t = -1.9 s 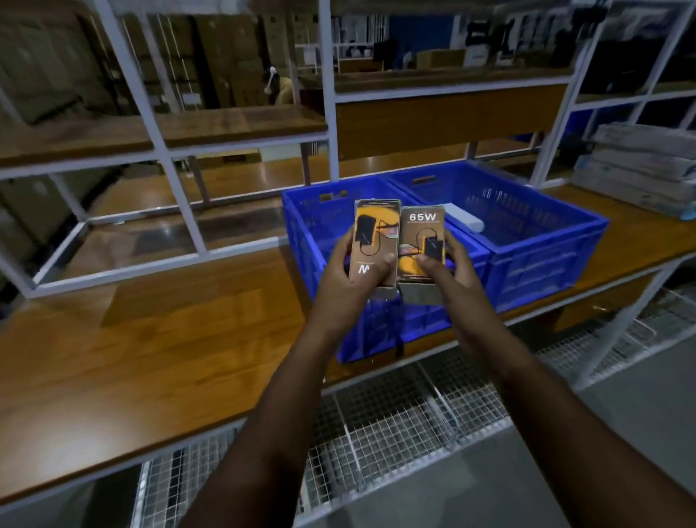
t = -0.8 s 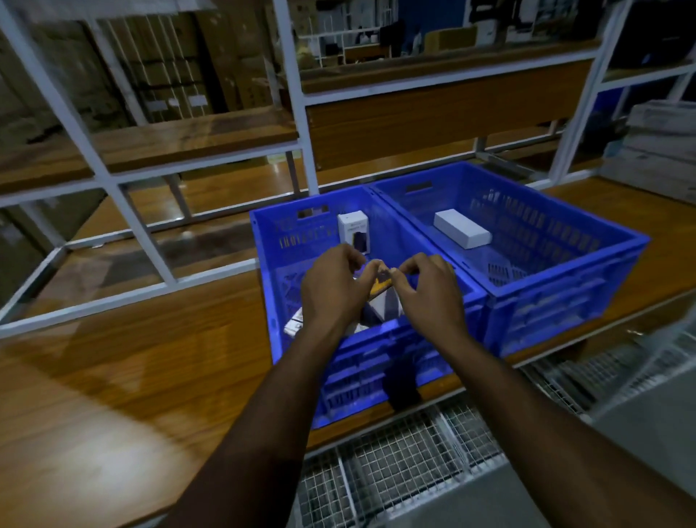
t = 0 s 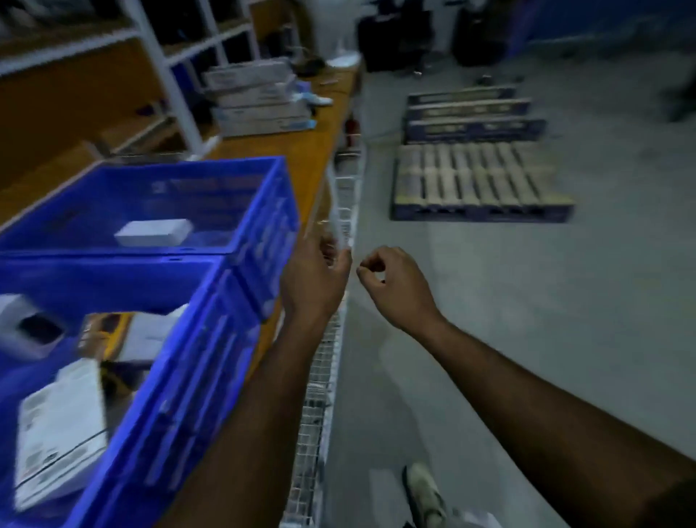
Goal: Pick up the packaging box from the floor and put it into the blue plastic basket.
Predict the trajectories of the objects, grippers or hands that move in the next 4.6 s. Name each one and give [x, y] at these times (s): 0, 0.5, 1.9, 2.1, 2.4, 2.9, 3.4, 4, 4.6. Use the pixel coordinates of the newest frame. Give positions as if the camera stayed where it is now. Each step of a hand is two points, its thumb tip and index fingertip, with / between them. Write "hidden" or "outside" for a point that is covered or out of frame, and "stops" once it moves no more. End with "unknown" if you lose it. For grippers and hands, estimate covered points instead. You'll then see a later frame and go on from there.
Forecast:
left hand: [345, 247]/[333, 244] [643, 345]/[627, 334] outside outside outside outside unknown
right hand: [360, 268]/[364, 272] [668, 377]/[669, 377] outside outside outside outside outside outside outside

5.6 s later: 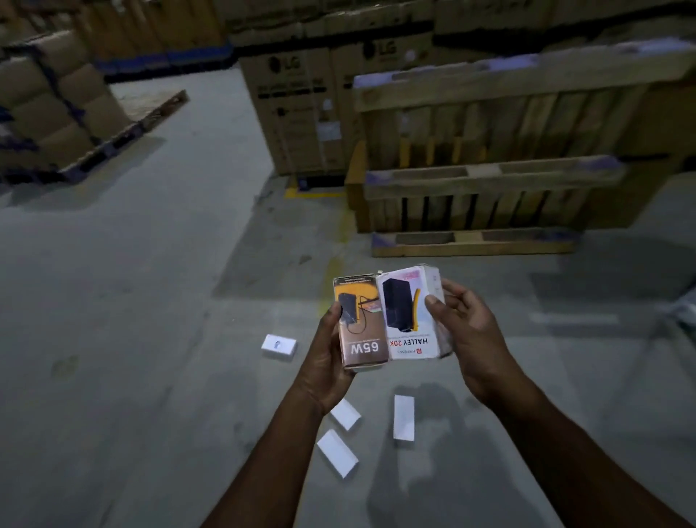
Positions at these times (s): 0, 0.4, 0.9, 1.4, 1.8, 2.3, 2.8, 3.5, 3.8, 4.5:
brown and orange 65W charger box: [361, 321] [582, 299] outside outside outside hidden hidden hidden hidden hidden
white Halley power bank box: [413, 314] [688, 316] outside outside hidden hidden hidden hidden hidden hidden
left hand: [359, 307]/[376, 302] [652, 283]/[632, 290] outside outside unknown
right hand: [429, 299]/[435, 282] [695, 291]/[695, 296] outside outside unknown

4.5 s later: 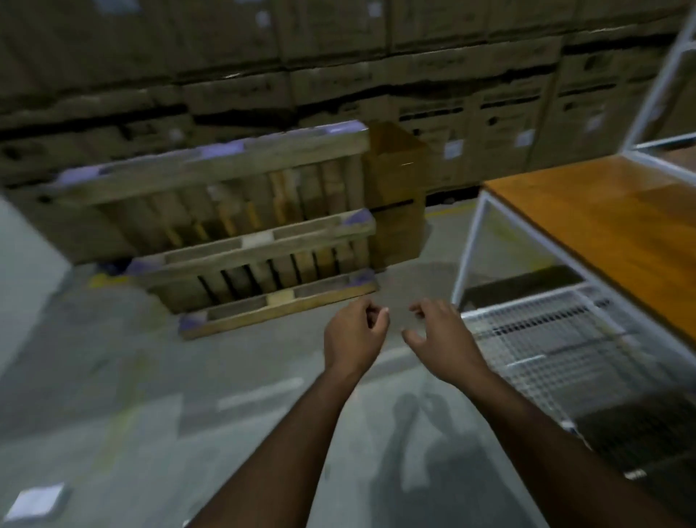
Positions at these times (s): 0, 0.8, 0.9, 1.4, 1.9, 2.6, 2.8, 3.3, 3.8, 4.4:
left hand: [377, 314]/[372, 322] outside outside outside outside outside outside outside outside outside
right hand: [391, 329]/[399, 307] outside/[35, 513] outside outside outside outside outside outside outside outside

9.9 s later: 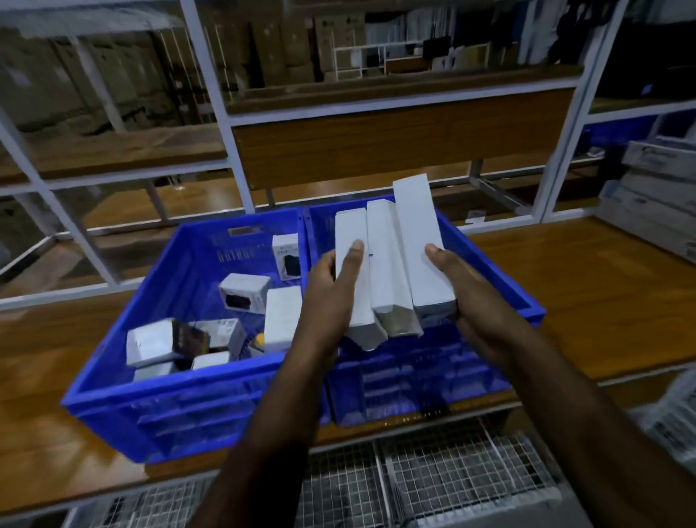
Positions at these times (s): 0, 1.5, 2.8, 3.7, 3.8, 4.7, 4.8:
white box with blue 'mpto' lettering: [390, 268] [400, 314] hidden hidden hidden hidden hidden
left hand: [359, 242]/[364, 250] [392, 280]/[379, 266] unknown
right hand: [425, 252]/[413, 246] [392, 283]/[395, 286] unknown

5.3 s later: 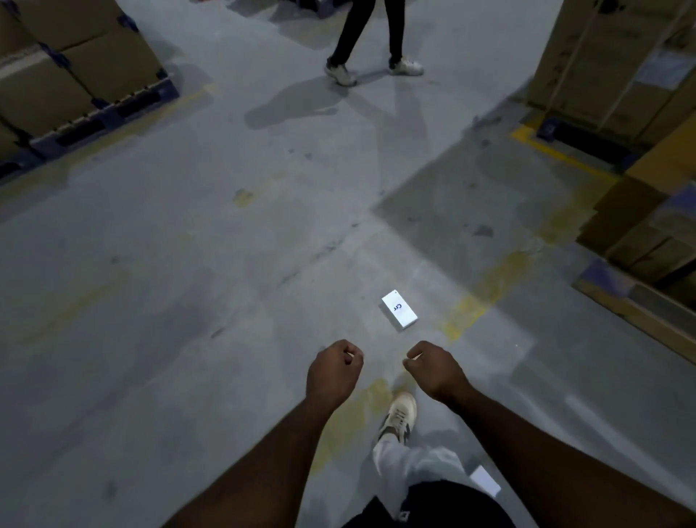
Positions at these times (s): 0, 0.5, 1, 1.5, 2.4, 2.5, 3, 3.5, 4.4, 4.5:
white box with blue 'Cr' lettering: [399, 309] [399, 309] [399, 309] [395, 306] [453, 400] [455, 417] [469, 449] outside hidden hidden
white taped box: [485, 480] [485, 480] [485, 480] [485, 480] [485, 480] [485, 480] [475, 485] outside hidden hidden
left hand: [361, 347]/[361, 354] [392, 279]/[390, 283] [387, 313]/[384, 310] [390, 318]/[386, 316] [451, 410]/[451, 400] [451, 422]/[453, 414] [469, 460]/[466, 445] outside unknown
right hand: [406, 356]/[410, 355] [405, 293]/[408, 296] [393, 312]/[405, 309] [394, 322]/[411, 309] [448, 448]/[457, 463] [452, 465]/[469, 487] [453, 479]/[483, 510] outside unknown

